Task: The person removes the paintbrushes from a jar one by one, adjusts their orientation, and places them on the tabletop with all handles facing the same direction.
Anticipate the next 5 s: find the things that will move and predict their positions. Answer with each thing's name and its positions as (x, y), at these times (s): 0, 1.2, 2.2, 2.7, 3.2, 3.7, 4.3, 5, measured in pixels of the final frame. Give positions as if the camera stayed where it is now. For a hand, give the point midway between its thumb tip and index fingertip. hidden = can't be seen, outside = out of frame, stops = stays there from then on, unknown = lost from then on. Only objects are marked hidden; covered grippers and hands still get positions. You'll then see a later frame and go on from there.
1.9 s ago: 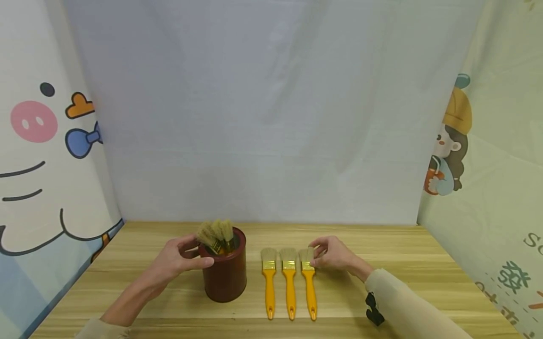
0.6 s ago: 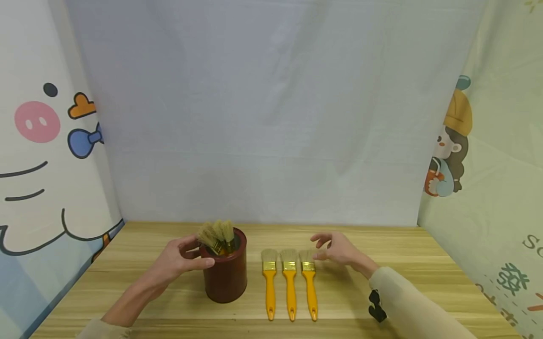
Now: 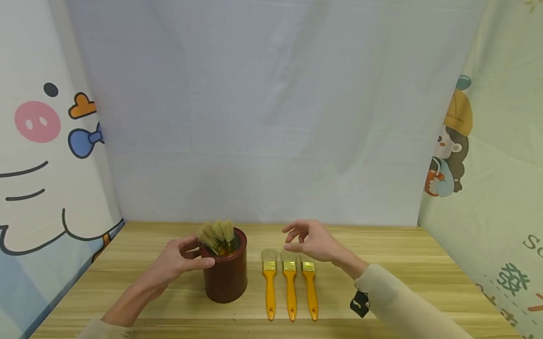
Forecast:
narrow yellow-handled paintbrush: (230, 246) (229, 246) (220, 247) (220, 247) (220, 246) (225, 242) (228, 227) (235, 210)
right hand: (280, 237) (228, 228) (214, 238) (215, 238) (217, 233) (222, 218) (226, 198) (235, 182)

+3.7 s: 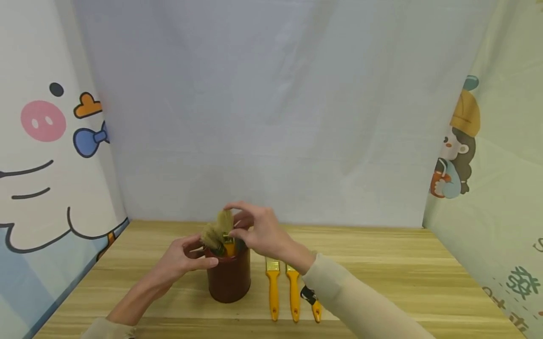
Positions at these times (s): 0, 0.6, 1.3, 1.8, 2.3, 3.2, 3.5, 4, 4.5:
narrow yellow-handled paintbrush: (228, 242) (230, 228) (239, 211) (264, 217) (299, 244) (338, 276) (339, 281) stops
right hand: (225, 218) (229, 199) (238, 183) (260, 188) (295, 213) (326, 237) (325, 243) (323, 252) (323, 253)

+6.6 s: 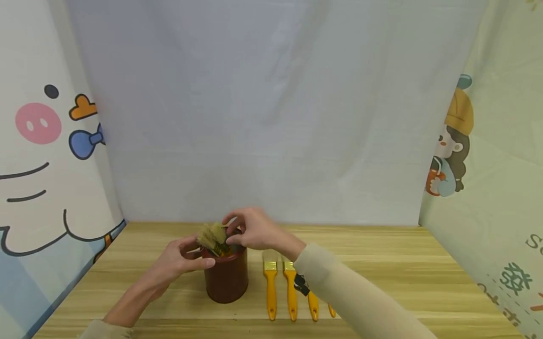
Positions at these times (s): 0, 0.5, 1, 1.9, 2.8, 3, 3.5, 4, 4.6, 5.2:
narrow yellow-handled paintbrush: (224, 245) (221, 246) (221, 246) (224, 244) (228, 237) (229, 234) (231, 220) (239, 205) (274, 221) (316, 246)
right hand: (224, 231) (219, 235) (219, 237) (220, 225) (224, 213) (225, 208) (229, 193) (241, 177) (273, 194) (312, 218)

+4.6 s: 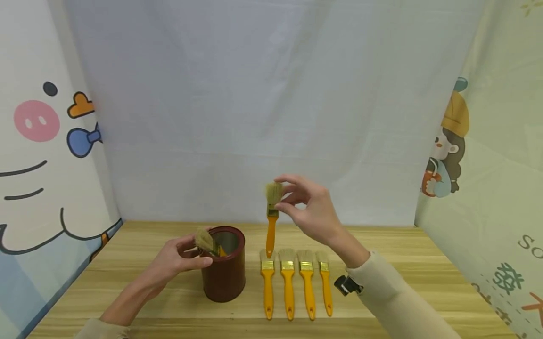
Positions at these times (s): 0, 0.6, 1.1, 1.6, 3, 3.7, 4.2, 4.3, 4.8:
narrow yellow-handled paintbrush: (272, 219) (323, 238) (354, 258) (354, 274) (350, 281) stops
right hand: (271, 193) (310, 218) (334, 228) (337, 241) (332, 251) (332, 249) (327, 240) (322, 239) (284, 241)

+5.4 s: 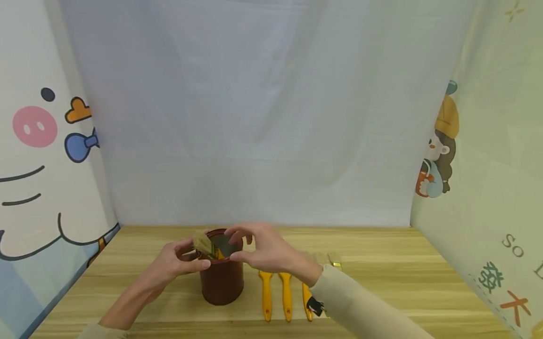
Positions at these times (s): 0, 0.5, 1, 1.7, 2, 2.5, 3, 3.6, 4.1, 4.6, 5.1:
wide yellow-handled paintbrush: (213, 250) (210, 249) (208, 250) (213, 249) (213, 250) (215, 251) (220, 246) (225, 229) (235, 209) (258, 211) (294, 232)
right hand: (228, 241) (207, 243) (205, 242) (209, 232) (211, 232) (213, 233) (218, 226) (224, 204) (236, 184) (259, 187) (293, 206)

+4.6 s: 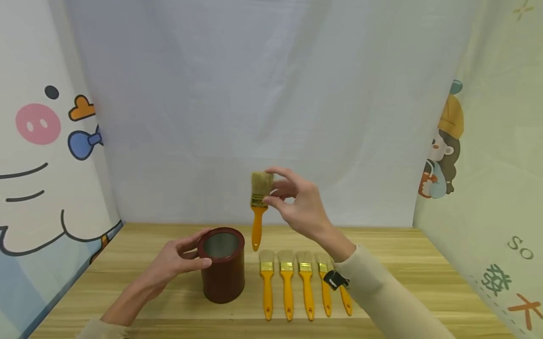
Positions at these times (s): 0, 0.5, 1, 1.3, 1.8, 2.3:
wide yellow-handled paintbrush: (259, 210) (295, 231) (327, 245) (342, 250) (360, 264) (362, 273)
right hand: (260, 186) (294, 205) (324, 218) (337, 222) (351, 231) (351, 239)

